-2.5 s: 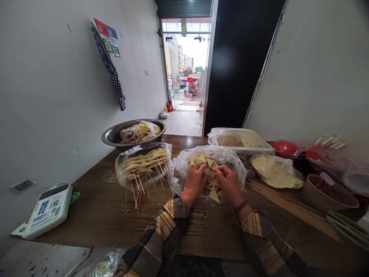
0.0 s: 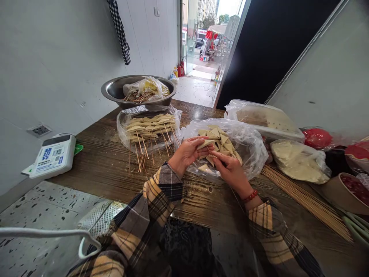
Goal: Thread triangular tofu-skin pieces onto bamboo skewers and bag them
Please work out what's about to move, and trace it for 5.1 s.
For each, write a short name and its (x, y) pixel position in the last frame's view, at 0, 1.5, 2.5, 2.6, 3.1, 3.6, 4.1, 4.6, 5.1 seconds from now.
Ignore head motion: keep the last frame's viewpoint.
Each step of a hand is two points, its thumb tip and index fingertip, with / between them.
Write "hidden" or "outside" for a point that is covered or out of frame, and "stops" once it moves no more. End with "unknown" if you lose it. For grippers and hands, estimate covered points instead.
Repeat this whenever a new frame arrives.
bamboo skewer: (223, 174) (225, 168) (224, 166) (223, 166) (220, 160) (227, 147) stops
triangular tofu-skin piece: (206, 144) (217, 144) (215, 145) (215, 145) (213, 143) (226, 141) stops
left hand: (205, 141)/(209, 139) (215, 140)/(222, 142) (219, 143)/(225, 148) (216, 141)/(222, 145) (209, 135)/(216, 139) (209, 136)/(212, 137) (215, 153)/(221, 150) (213, 157)/(221, 154) (210, 138)/(212, 139)
right hand: (213, 159)/(208, 152) (215, 156)/(211, 153) (216, 155)/(213, 158) (215, 155)/(212, 158) (214, 156)/(210, 158) (229, 148)/(224, 150) stops

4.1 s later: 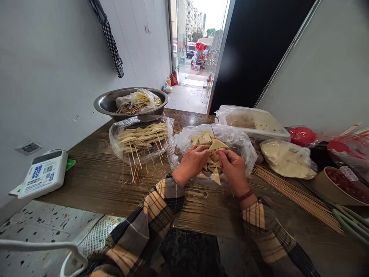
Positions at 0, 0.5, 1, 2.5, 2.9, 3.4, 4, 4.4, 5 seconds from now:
bamboo skewer: (219, 149) (219, 150) (218, 151) (208, 164) stops
triangular tofu-skin piece: (217, 145) (216, 145) (216, 146) (202, 160) stops
triangular tofu-skin piece: hidden hidden (197, 144) (187, 141) (188, 141) (192, 141) (193, 142) (197, 144) (201, 148)
left hand: (208, 158)/(213, 154) (206, 162)/(214, 158) (201, 145)/(204, 145) (186, 140)/(187, 136) (186, 139)/(187, 135) (191, 139)/(192, 136) (190, 137)/(194, 137) (194, 140)/(198, 142) (198, 141)/(202, 145)
right hand: (219, 152)/(215, 154) (218, 153)/(215, 154) (218, 153)/(214, 155) (206, 166)/(202, 166) stops

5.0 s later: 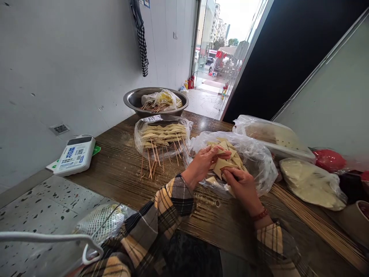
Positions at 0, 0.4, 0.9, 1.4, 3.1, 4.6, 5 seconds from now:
bamboo skewer: (225, 172) (226, 171) (226, 168) (236, 161) (236, 158) (227, 171) (227, 171)
triangular tofu-skin piece: (220, 165) (221, 163) (221, 160) (234, 153) (235, 152) (225, 167) (225, 167)
triangular tofu-skin piece: (222, 154) (222, 154) (220, 151) (231, 145) (231, 144) (219, 159) (219, 160)
triangular tofu-skin piece: hidden hidden hidden hidden (215, 147) (207, 145) (207, 145)
left hand: (220, 147)/(223, 151) (221, 149)/(224, 151) (220, 147)/(225, 151) (224, 151)/(224, 152) (214, 144)/(211, 145) (206, 143)/(208, 141) (206, 143)/(209, 141)
right hand: (224, 172)/(220, 171) (223, 170)/(219, 171) (225, 170)/(220, 168) (237, 163)/(230, 161) (238, 163)/(231, 161) (231, 176)/(225, 172) (232, 176)/(225, 172)

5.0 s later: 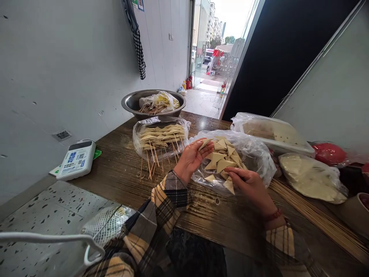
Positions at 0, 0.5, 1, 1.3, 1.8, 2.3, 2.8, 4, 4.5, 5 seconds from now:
triangular tofu-skin piece: (205, 144) (204, 144) (208, 144) (210, 144) (210, 144) (213, 145) (215, 145) (211, 148) (213, 148) (208, 147)
left hand: (203, 143)/(206, 140) (204, 142)/(206, 140) (207, 142)/(208, 139) (210, 142)/(209, 140) (207, 141)/(209, 139) (209, 141)/(214, 142) (210, 142)/(217, 143) (206, 141)/(218, 143) (213, 145)/(219, 145) (209, 145)/(214, 145)

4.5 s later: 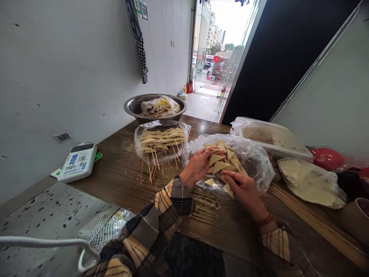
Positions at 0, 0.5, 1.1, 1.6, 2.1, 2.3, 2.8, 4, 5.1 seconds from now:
bamboo skewer: (224, 171) (221, 172) (191, 145) (167, 139) hidden hidden hidden hidden hidden
triangular tofu-skin piece: (220, 166) (217, 166) (187, 141) (164, 137) hidden hidden hidden hidden hidden
triangular tofu-skin piece: (215, 159) (212, 159) (181, 136) (159, 135) hidden hidden hidden hidden hidden
triangular tofu-skin piece: (213, 152) (208, 151) (175, 133) (155, 133) hidden hidden hidden hidden hidden
left hand: (213, 149)/(219, 149) (210, 148)/(214, 149) (217, 159)/(218, 157) unknown
right hand: (226, 177)/(220, 173) (224, 180)/(221, 177) (196, 150)/(196, 152) (169, 140)/(173, 147) (184, 144)/(187, 148) (235, 166)/(235, 165) (291, 204)/(285, 201) unknown

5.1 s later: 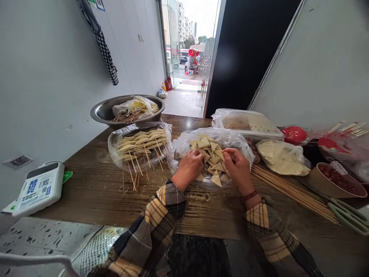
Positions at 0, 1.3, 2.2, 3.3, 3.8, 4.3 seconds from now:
triangular tofu-skin piece: hidden (200, 156) (200, 154) (211, 164) (203, 153) (202, 150)
left hand: (203, 164)/(206, 161) (202, 152)/(203, 149) (201, 157)/(204, 153) (211, 167)/(213, 164) (203, 153)/(204, 149) (202, 150)/(204, 150)
right hand: (225, 154)/(223, 154) (218, 159)/(215, 160) (226, 155)/(224, 155) (225, 154)/(223, 154) (222, 157)/(220, 157) (219, 159)/(216, 159)

